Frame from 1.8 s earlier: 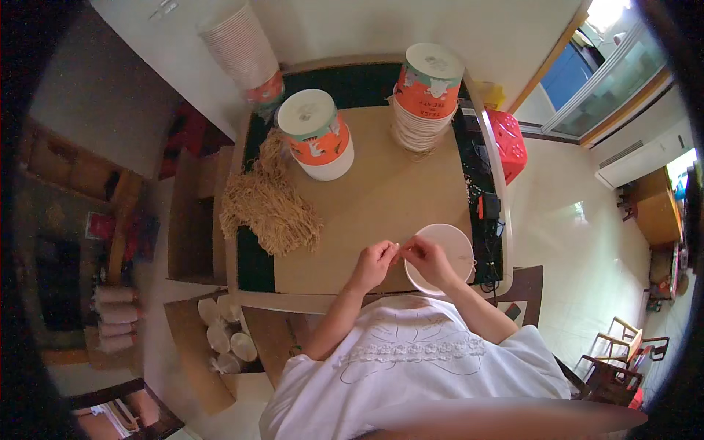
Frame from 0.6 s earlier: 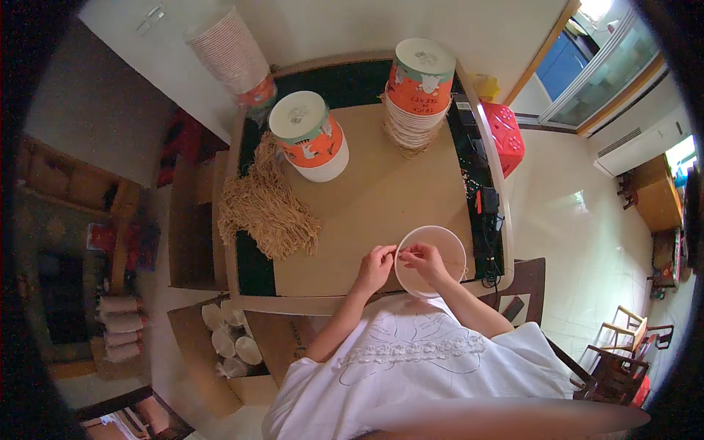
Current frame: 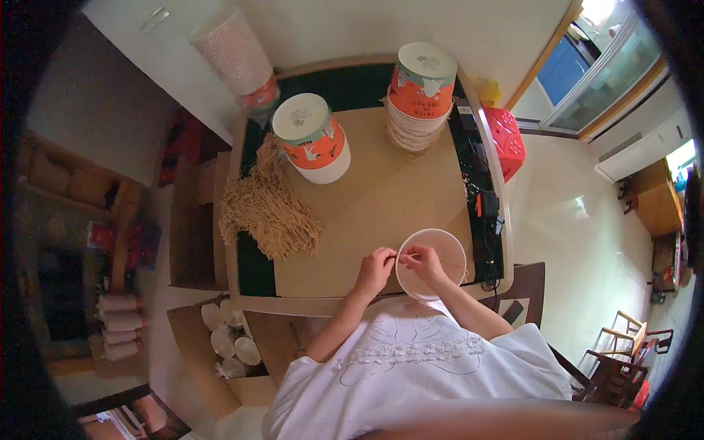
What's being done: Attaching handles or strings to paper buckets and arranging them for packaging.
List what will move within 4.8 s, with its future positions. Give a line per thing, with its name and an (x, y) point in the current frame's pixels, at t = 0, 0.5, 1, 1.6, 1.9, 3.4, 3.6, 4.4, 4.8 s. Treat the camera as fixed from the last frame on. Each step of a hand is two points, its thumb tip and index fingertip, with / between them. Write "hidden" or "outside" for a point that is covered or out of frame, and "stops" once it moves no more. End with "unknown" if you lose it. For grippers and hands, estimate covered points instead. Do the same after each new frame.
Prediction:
paper bucket with white interior: (431, 264) (430, 260) (432, 261) (435, 269) (438, 270) (400, 261) (411, 262) (411, 274) (416, 270)
tan twine string: (397, 256) (387, 263) (394, 228) (404, 268) (409, 291) hidden hidden (411, 236) (409, 232)
left hand: (393, 259)/(395, 253) (386, 249)/(386, 249) (393, 226)/(395, 228) (389, 223)/(390, 226) (400, 257)/(401, 259) (364, 209)/(362, 208) (376, 220)/(374, 218) (411, 240)/(404, 238) (410, 235)/(406, 230)
right hand: (401, 257)/(400, 257) (391, 282)/(391, 273) (401, 228)/(402, 226) (422, 257)/(424, 251) (424, 298)/(419, 292) (413, 220)/(412, 222) (411, 217)/(412, 218) (414, 228)/(414, 227) (413, 224)/(413, 225)

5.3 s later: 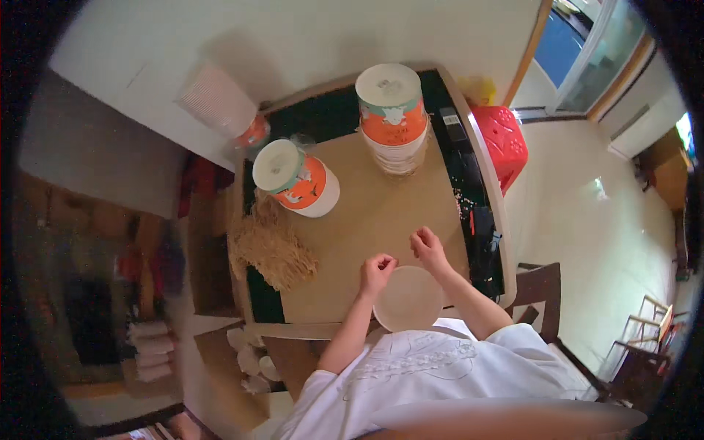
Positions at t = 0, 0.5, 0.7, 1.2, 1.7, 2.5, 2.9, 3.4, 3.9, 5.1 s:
tan twine string: (396, 259) (392, 260) (394, 262) (392, 269) (391, 267) (390, 268) (391, 269) (391, 267) (390, 270) (381, 268)
left hand: (394, 261)/(393, 261) (389, 264)/(387, 264) (389, 265)/(387, 265) (387, 266)/(387, 266) (387, 268)/(386, 270) (386, 265)/(384, 265) (386, 269)/(383, 268) (384, 272)/(387, 268) (385, 271)/(386, 269) (376, 264)/(380, 266)
right hand: (411, 235)/(410, 238) (395, 251)/(401, 258) (399, 257)/(403, 260) (397, 259)/(401, 259) (393, 256)/(397, 260) (394, 262)/(394, 264) (394, 260)/(395, 263) (393, 258)/(398, 261) (392, 264)/(394, 265) (391, 272)/(388, 270)

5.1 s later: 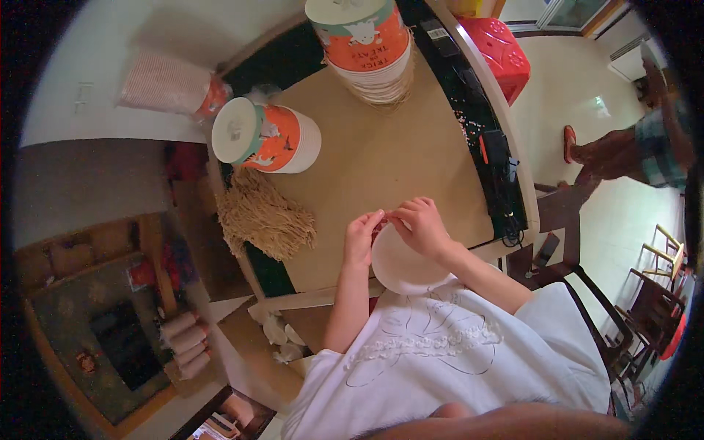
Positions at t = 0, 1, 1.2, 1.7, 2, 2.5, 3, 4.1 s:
left hand: (379, 213)/(383, 215) (380, 218)/(382, 212) (382, 218)/(383, 212) (371, 215)/(370, 212) (372, 214)/(372, 211) (385, 222)/(385, 211) (378, 222)/(379, 218) (374, 219)/(369, 206)

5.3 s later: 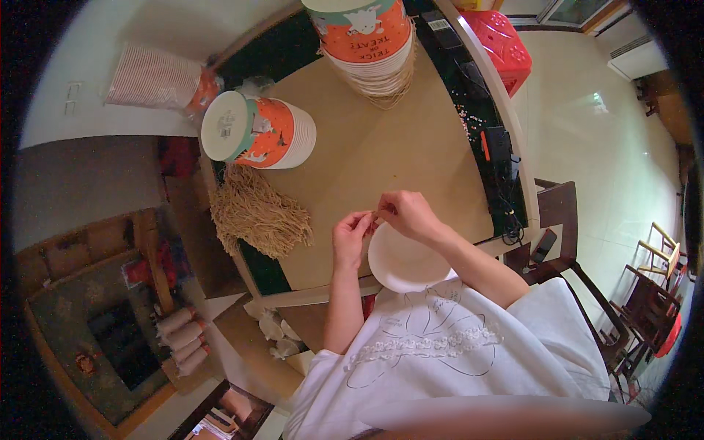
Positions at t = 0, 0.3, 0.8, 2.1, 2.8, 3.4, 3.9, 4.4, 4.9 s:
tan twine string: (375, 218) (373, 217) (380, 222) (383, 201) (382, 198) (390, 206) (388, 201) stops
left hand: (368, 216)/(371, 212) (362, 210)/(361, 208) (357, 217)/(358, 219) (378, 200)/(378, 201) (372, 194)/(373, 194) (374, 197)/(374, 200) (376, 195)/(376, 197) (376, 194)/(376, 194) (380, 199)/(380, 197)
right hand: (383, 213)/(385, 212) (382, 216)/(383, 216) (400, 223)/(398, 218) (385, 200)/(388, 202) (383, 192)/(384, 197) (385, 200)/(387, 200) (386, 200)/(390, 203) (387, 199)/(390, 202) (387, 192)/(388, 195)

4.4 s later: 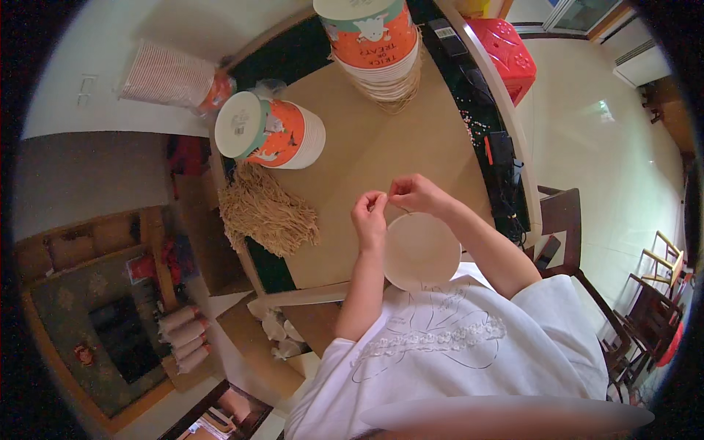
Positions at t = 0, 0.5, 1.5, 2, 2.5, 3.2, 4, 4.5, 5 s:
tan twine string: (396, 205) (396, 202) (410, 201) (407, 203) (405, 212) (401, 218) stops
left hand: (382, 195)/(382, 196) (386, 200)/(386, 198) (408, 204)/(408, 205) (399, 203)/(399, 207) (396, 208)/(397, 211) (397, 210)/(399, 210) (392, 210)/(390, 208) (397, 217)/(396, 216) (396, 218)/(396, 217)
right hand: (392, 200)/(395, 203) (393, 193)/(394, 196) (406, 186)/(409, 189) (410, 190)/(411, 193) (404, 191)/(406, 194) (407, 197)/(405, 201) (408, 219)/(407, 214) stops

